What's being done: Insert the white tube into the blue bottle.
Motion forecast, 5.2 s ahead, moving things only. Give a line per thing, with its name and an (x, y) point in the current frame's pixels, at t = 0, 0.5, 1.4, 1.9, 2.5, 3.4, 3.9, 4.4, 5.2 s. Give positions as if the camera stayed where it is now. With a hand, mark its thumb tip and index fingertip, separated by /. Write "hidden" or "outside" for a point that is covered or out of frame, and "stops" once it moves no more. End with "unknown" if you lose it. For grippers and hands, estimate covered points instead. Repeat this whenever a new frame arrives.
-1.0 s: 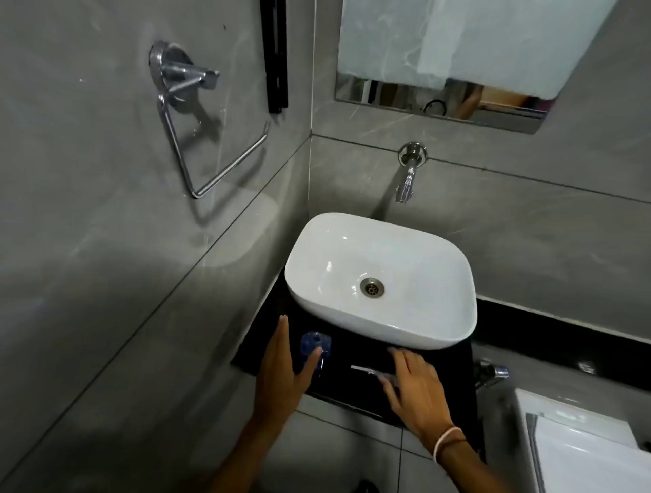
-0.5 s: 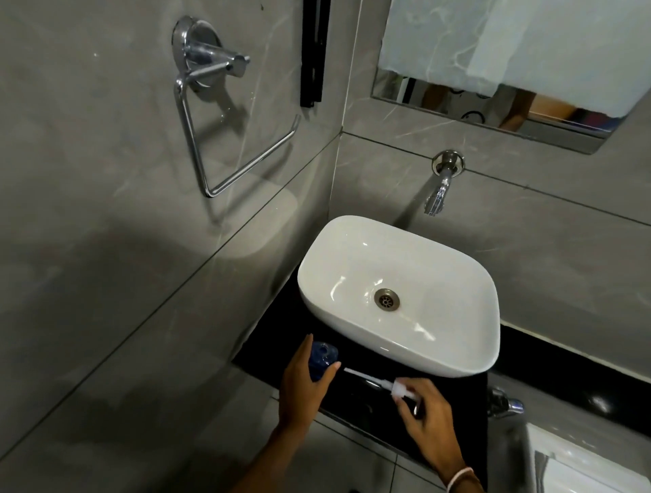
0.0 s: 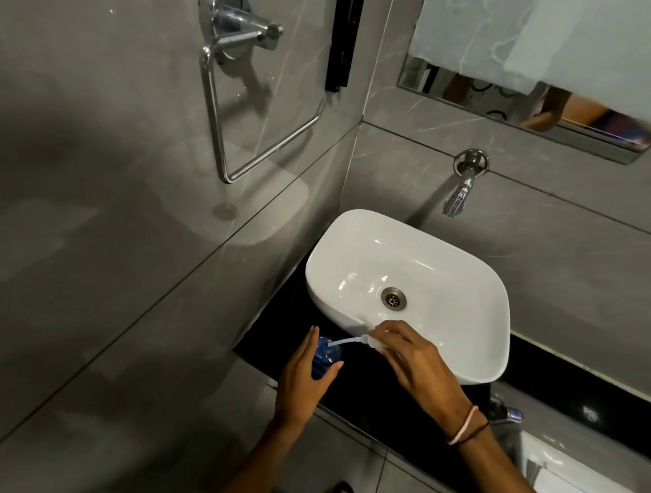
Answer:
white pump with tube: (364, 340) (329, 339) (334, 345) (329, 346) (329, 344) (328, 344) (333, 342) stops
right hand: (383, 348)/(368, 332) (342, 342)/(334, 344) (325, 362)/(327, 334) (331, 352)/(327, 343) (332, 351)/(332, 348) (328, 354)/(328, 344) (324, 356)/(334, 340) (322, 362)/(324, 334) (318, 359)/(331, 337)

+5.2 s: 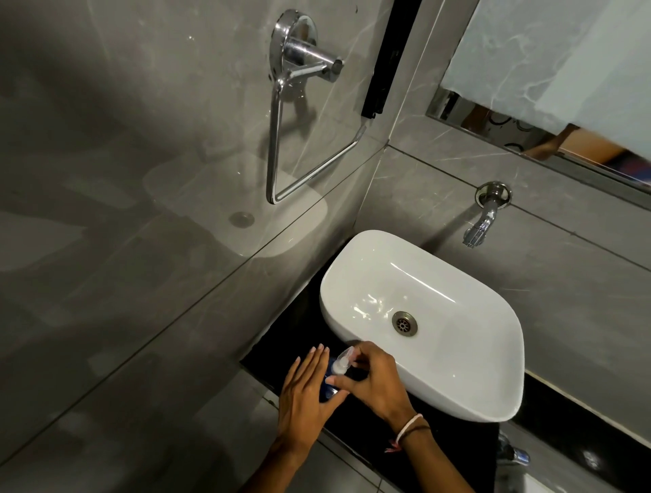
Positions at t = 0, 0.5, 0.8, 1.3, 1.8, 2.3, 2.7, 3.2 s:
right hand: (329, 380)/(343, 359) (331, 378)/(338, 360) (334, 376)/(335, 357) (331, 374)/(334, 358) (326, 374)/(340, 352) (333, 367)/(343, 362) (327, 381)/(348, 380) (356, 377)/(350, 371)

